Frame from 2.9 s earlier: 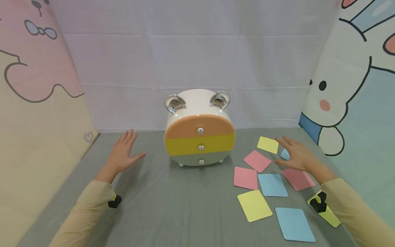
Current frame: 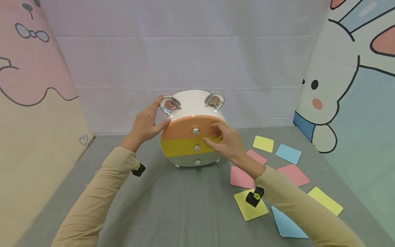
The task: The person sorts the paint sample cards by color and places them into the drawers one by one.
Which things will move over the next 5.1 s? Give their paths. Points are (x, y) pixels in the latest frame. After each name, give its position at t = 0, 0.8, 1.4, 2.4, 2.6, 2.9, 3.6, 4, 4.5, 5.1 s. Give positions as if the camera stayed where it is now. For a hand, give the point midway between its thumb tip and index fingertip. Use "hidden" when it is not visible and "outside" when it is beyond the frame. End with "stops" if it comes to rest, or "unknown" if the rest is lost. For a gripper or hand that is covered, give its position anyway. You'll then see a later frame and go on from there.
orange drawer with silver knob: (196, 128) (195, 128) (195, 128) (195, 130) (196, 131) (196, 133) (198, 138) stops
right hand: (206, 135) (195, 133) (194, 131) (195, 134) (195, 137) (196, 141) (198, 148) (197, 153) (198, 156) (199, 157)

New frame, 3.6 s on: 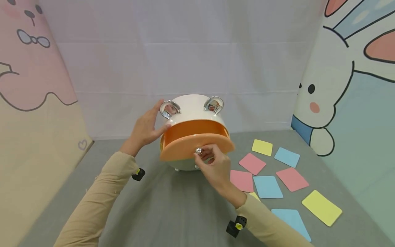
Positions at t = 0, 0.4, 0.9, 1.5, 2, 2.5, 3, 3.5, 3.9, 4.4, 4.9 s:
blue paint sample card: (293, 222) (293, 222) (293, 222) (293, 222) (293, 222) (293, 222) (293, 222) (287, 216) (286, 217) (284, 199) (271, 156)
right hand: (198, 152) (197, 157) (198, 159) (199, 161) (228, 173) (263, 188) (283, 210) (286, 216) (289, 214) (290, 192) (275, 149)

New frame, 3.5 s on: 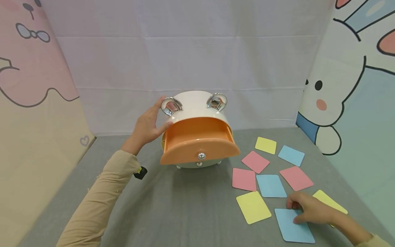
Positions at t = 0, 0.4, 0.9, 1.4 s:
blue paint sample card: (294, 225) (294, 226) (293, 208) (277, 161)
right hand: (289, 216) (292, 214) (294, 192) (279, 148)

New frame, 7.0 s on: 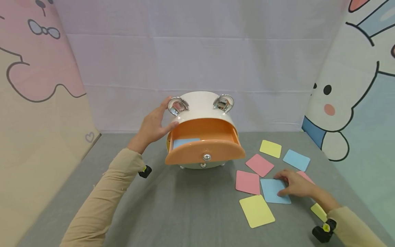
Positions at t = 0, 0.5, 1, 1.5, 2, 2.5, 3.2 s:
blue paint sample card: (275, 191) (277, 190) (281, 190) (284, 175) (274, 149) (260, 130) (236, 126)
right hand: (273, 187) (277, 182) (283, 177) (287, 164) (282, 139) (269, 119) (244, 115)

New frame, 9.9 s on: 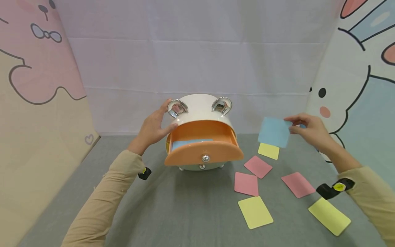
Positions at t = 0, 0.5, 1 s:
blue paint sample card: (275, 132) (257, 126) (237, 129)
right hand: (287, 123) (268, 118) (247, 120)

